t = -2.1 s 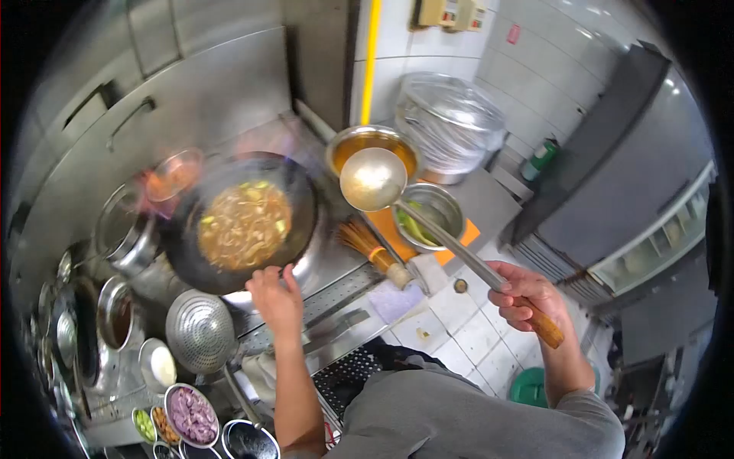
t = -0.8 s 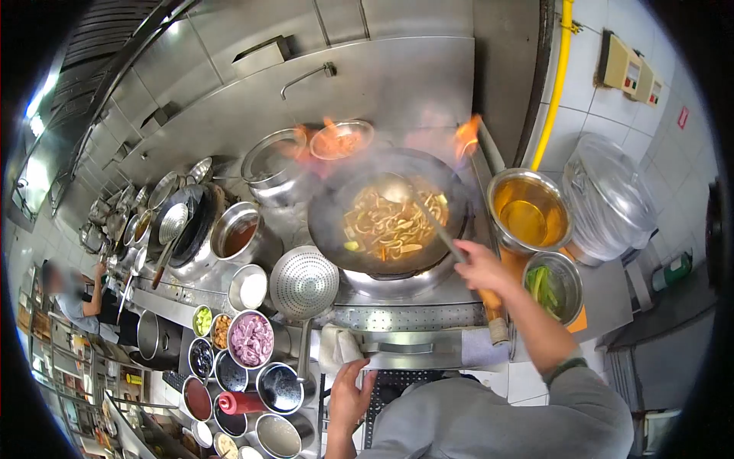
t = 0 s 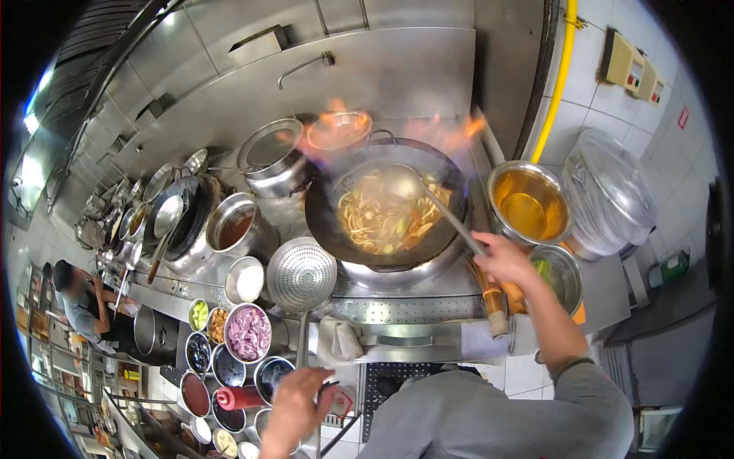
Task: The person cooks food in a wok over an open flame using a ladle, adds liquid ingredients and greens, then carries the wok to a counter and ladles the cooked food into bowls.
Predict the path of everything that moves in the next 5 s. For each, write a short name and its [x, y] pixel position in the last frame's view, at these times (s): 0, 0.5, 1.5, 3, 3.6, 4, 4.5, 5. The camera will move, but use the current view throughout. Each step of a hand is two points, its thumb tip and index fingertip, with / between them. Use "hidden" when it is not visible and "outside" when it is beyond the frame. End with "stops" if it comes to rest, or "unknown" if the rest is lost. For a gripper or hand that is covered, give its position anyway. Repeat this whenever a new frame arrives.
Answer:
long steel ladle with wooden handle: [445, 213] [440, 199] [435, 221] [461, 223] [584, 332] [564, 350] [567, 348] [458, 233]
left hand: [335, 386]/[330, 371] [396, 355]/[396, 341] [352, 375]/[348, 368] [360, 347]/[357, 339] [408, 277]/[401, 267] [406, 281]/[399, 268] [407, 282]/[399, 268] [399, 346]/[385, 315]
right hand: [474, 264]/[472, 241] [470, 243]/[466, 218] [461, 267]/[458, 240] [496, 285]/[493, 253] [566, 410]/[581, 379] [549, 410]/[566, 384] [566, 417]/[571, 390] [472, 288]/[475, 260]

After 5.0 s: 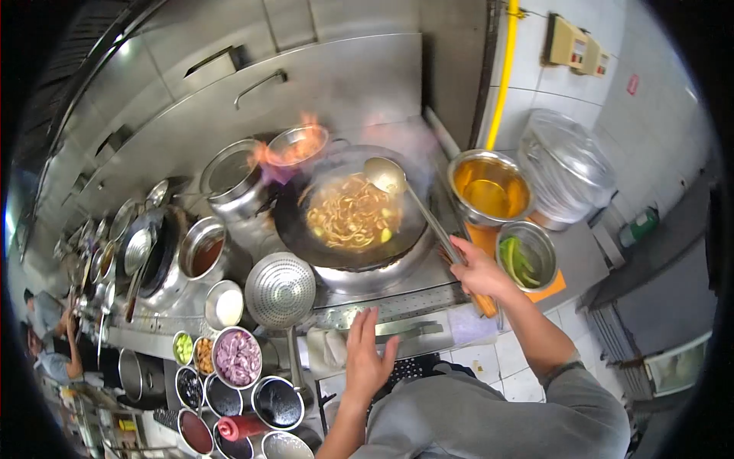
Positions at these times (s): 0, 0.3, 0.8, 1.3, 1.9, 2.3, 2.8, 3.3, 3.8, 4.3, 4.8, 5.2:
long steel ladle with wooden handle: [429, 220] [403, 234] [419, 214] [411, 209] [423, 199] [329, 345] [325, 409] [307, 408] [300, 412] [377, 223] [428, 183] [414, 202]
red squeeze bottle: [241, 427] [241, 427] [241, 427] [241, 427] [241, 427] [241, 427] [241, 427] [241, 428] [232, 425] [209, 420] [288, 280] [319, 251]
left hand: [394, 338]/[374, 309] [380, 375]/[363, 357] [372, 374]/[360, 362] [374, 371]/[364, 361] [394, 376]/[383, 368] [387, 420]/[375, 414] [385, 458]/[375, 454] [269, 441]/[247, 447] [231, 419]/[215, 432] [222, 416]/[171, 407] [331, 258]/[312, 238] [339, 229]/[314, 219]
right hand: [452, 269]/[449, 244] [444, 269]/[435, 248] [454, 253]/[445, 231] [442, 245]/[433, 223] [458, 242]/[449, 219] [434, 356]/[404, 337] [406, 414]/[376, 397] [406, 414]/[375, 397] [394, 409]/[363, 409] [477, 291]/[451, 248] [488, 238]/[472, 206] [453, 235]/[442, 216]

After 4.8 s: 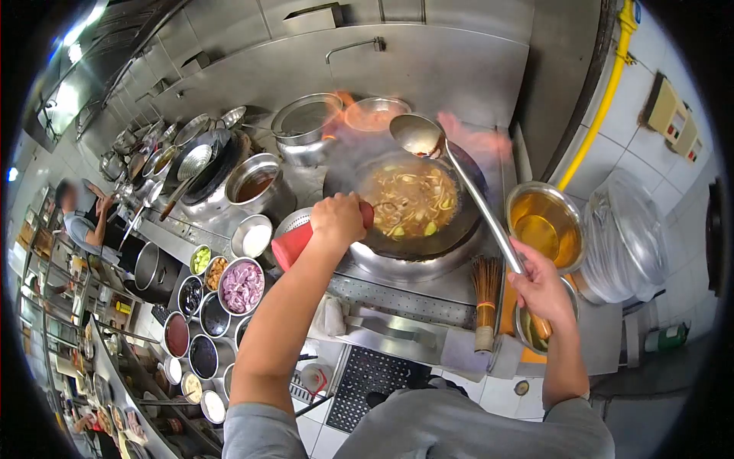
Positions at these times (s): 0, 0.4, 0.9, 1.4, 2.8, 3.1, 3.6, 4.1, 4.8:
long steel ladle with wooden handle: [476, 197] [459, 211] [434, 220] [460, 235] [446, 215] [475, 219] [463, 239] [429, 236] [443, 179]
red squeeze bottle: [312, 236] [351, 222] [213, 299] [202, 338] [216, 347] stops
left hand: [357, 232]/[348, 207] [375, 208]/[357, 190] [217, 285]/[186, 275] [201, 333]/[179, 341] [260, 380]/[228, 368] [254, 411]/[229, 400] [253, 416]/[233, 405] [375, 381]/[368, 363] [387, 363]/[384, 350]
right hand: [511, 279]/[511, 240] [483, 259]/[482, 236] [474, 264]/[469, 240] [492, 261]/[484, 243] [463, 262]/[463, 239] [487, 274]/[491, 250] [460, 279]/[466, 258] [453, 289]/[454, 260] [468, 242]/[471, 209]

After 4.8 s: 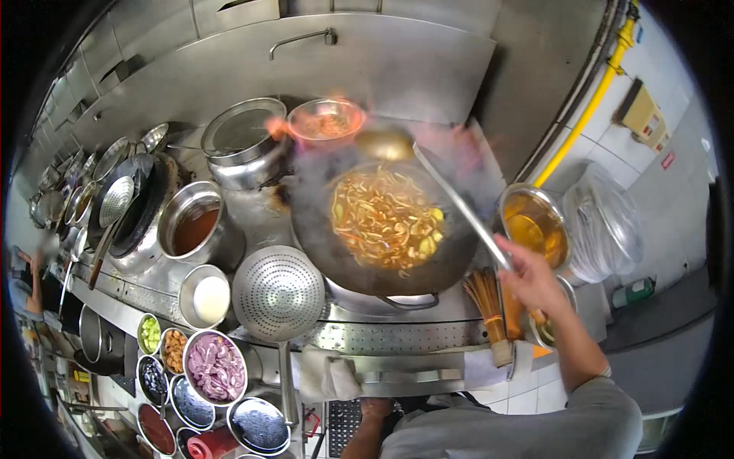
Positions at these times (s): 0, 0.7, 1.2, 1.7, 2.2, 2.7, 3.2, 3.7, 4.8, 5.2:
long steel ladle with wooden handle: [456, 202] [358, 158] [309, 141] hidden hidden hidden hidden hidden hidden hidden

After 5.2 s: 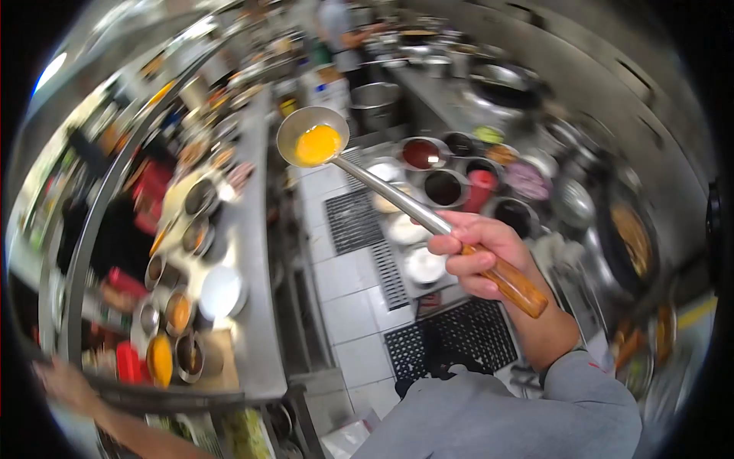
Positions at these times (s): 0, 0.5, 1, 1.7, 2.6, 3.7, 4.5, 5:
long steel ladle with wooden handle: [396, 199] [668, 256] [675, 282] [669, 263] [682, 272] [679, 271] [668, 270] [669, 257]
right hand: [461, 233]/[434, 225] [670, 296]/[666, 280] [678, 318]/[673, 306] [674, 299]/[667, 289] [683, 302]/[680, 294] [682, 309]/[678, 295] [672, 309]/[668, 296] [665, 281]/[665, 273]

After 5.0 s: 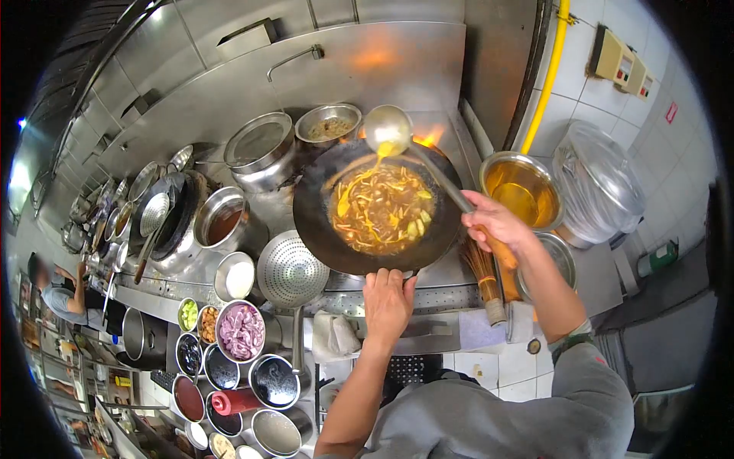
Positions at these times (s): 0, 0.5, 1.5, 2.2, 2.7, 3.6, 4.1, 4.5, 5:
long steel ladle with wooden handle: [443, 184] [443, 213] [518, 228] [558, 237] [488, 224] [428, 235] [498, 169] [516, 175] hidden
left hand: [414, 281]/[402, 280] [412, 262]/[402, 264] [408, 287]/[398, 287] [412, 280]/[402, 280] [410, 268]/[401, 267] [407, 258]/[397, 259] [425, 355]/[423, 340] [419, 357]/[412, 347] [406, 408]/[386, 401]
right hand: [470, 222]/[459, 198] [492, 265]/[478, 238] [538, 294]/[533, 267] [563, 283]/[565, 264] [519, 282]/[507, 256] [458, 301]/[464, 267] [527, 237]/[526, 207] [553, 225]/[546, 200] [425, 355]/[409, 334]

